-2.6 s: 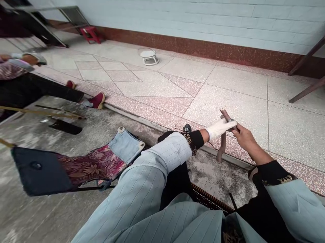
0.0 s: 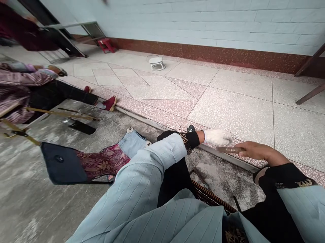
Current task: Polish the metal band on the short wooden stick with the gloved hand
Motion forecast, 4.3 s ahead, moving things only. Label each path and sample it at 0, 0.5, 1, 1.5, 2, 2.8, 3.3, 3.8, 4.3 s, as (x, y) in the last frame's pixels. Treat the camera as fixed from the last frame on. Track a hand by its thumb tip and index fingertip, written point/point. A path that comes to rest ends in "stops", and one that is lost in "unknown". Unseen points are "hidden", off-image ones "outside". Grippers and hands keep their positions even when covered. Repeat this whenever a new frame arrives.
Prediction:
forked wooden stick with metal band: (241, 151) (252, 135) (241, 153) (252, 129) (237, 146) (241, 145) (255, 130) (243, 149) (259, 127)
straight reddish-brown wooden stick: (202, 179) (207, 173) (208, 172) (213, 167) (208, 160) (209, 157) (213, 157) (216, 161) (219, 161)
left hand: (229, 144)/(230, 146) (232, 135)/(234, 135) (232, 135)/(232, 135) (233, 144)/(232, 147) (229, 132)/(230, 132) (235, 135)/(235, 137) (237, 139)/(236, 141) (236, 138)/(234, 139) (241, 138)/(237, 142)
right hand: (238, 154)/(234, 153) (248, 135)/(245, 135) (243, 159)/(236, 158) (244, 127)/(247, 131) (233, 151)/(234, 152) (236, 149)/(236, 150) (248, 129)/(253, 135) (240, 153)/(243, 155) (250, 125)/(253, 129)

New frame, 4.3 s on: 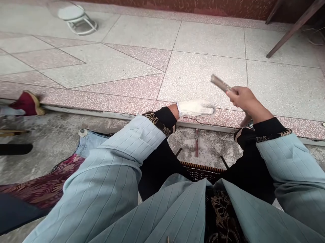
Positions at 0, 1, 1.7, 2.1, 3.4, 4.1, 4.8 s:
forked wooden stick with metal band: (234, 94) (228, 95) (220, 109) (231, 97) (217, 122) (223, 105) (229, 98)
straight reddish-brown wooden stick: (197, 142) (199, 143) (199, 143) (199, 144) (204, 141) (205, 141) (209, 136)
left hand: (217, 112)/(213, 117) (215, 109)/(214, 112) (212, 111)/(212, 112) (213, 118)/(211, 120) (205, 110)/(207, 110) (210, 119)/(210, 120) (206, 121)/(206, 121)
right hand: (225, 93)/(228, 97) (223, 91)/(225, 98) (217, 113)/(220, 117) (225, 97)/(229, 101) (214, 127)/(217, 129) (219, 106)/(224, 108) (224, 98)/(227, 102)

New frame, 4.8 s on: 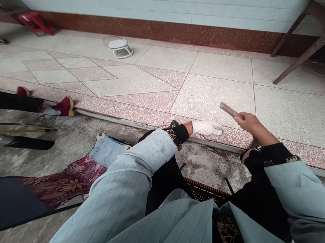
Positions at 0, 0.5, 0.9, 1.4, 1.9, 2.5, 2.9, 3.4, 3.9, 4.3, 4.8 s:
forked wooden stick with metal band: (239, 117) (233, 122) (236, 121) (229, 134) (238, 118) (226, 142) (241, 118) (237, 119) (234, 125) (238, 120) (232, 124)
left hand: (216, 137)/(216, 137) (208, 133)/(204, 135) (216, 136)/(218, 135) (214, 133)/(218, 132) (219, 136)/(220, 132) (212, 127)/(215, 125) (221, 135)/(221, 133) (222, 137)/(221, 140) (216, 124)/(211, 131) (213, 133)/(214, 134) (216, 123)/(214, 126)
right hand: (233, 118)/(236, 121) (229, 123)/(229, 126) (232, 122)/(235, 124) (227, 138)/(230, 138) (234, 116)/(235, 120) (226, 148)/(229, 148) (236, 117)/(237, 120) (231, 122)/(234, 123) (228, 128)/(228, 130) (233, 122)/(237, 123) (226, 129)/(228, 132)

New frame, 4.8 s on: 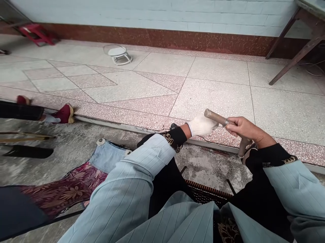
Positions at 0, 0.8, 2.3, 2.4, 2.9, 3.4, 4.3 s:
forked wooden stick with metal band: (230, 124) (223, 142) (235, 136) (239, 134) (239, 125) (237, 121) (232, 121)
left hand: (215, 124)/(213, 127) (217, 126)/(215, 124) (222, 130)/(222, 130) (222, 128)/(222, 127) (223, 113)/(225, 118) (222, 114)/(225, 116) (222, 120)/(222, 123)
right hand: (224, 129)/(227, 132) (223, 148)/(225, 147) (233, 142)/(233, 143) (236, 140)/(233, 141) (240, 123)/(231, 126) (237, 119)/(229, 123) (229, 119)/(226, 123)

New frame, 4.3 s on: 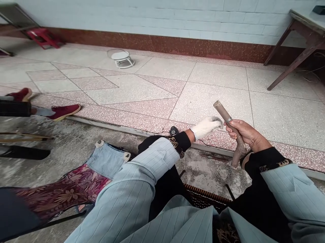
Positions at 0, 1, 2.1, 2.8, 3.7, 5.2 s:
forked wooden stick with metal band: (232, 125) (229, 131) (238, 124) (233, 153) (241, 135) (241, 118)
right hand: (228, 123)/(225, 126) (223, 137)/(224, 138) (233, 122)/(234, 126) (234, 154)/(235, 155) (236, 140)/(232, 141) (235, 117)/(237, 120)

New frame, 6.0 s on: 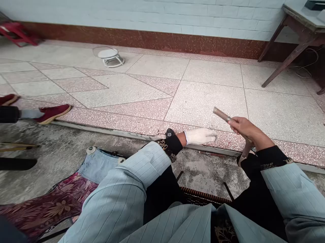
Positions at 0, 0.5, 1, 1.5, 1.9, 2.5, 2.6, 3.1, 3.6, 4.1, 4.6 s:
forked wooden stick with metal band: (233, 122) (226, 153) (229, 128) (234, 118) (230, 123) (229, 130) (233, 121) (227, 133) (236, 120) (227, 148) (227, 133)
left hand: (216, 140)/(215, 143) (213, 137)/(213, 140) (218, 138)/(217, 141) (216, 131)/(214, 134) (216, 142)/(215, 144) (213, 134)/(213, 136) (215, 134)/(214, 137) (214, 140)/(214, 142) (217, 138)/(216, 141) (213, 130)/(212, 132) (217, 145)/(215, 148)
right hand: (227, 122)/(230, 126) (222, 146)/(221, 145) (226, 131)/(229, 131) (229, 118)/(229, 121) (226, 126)/(229, 126) (224, 134)/(222, 135) (229, 121)/(228, 123) (224, 138)/(227, 139) (232, 118)/(232, 121) (228, 153)/(229, 154) (224, 136)/(227, 137)

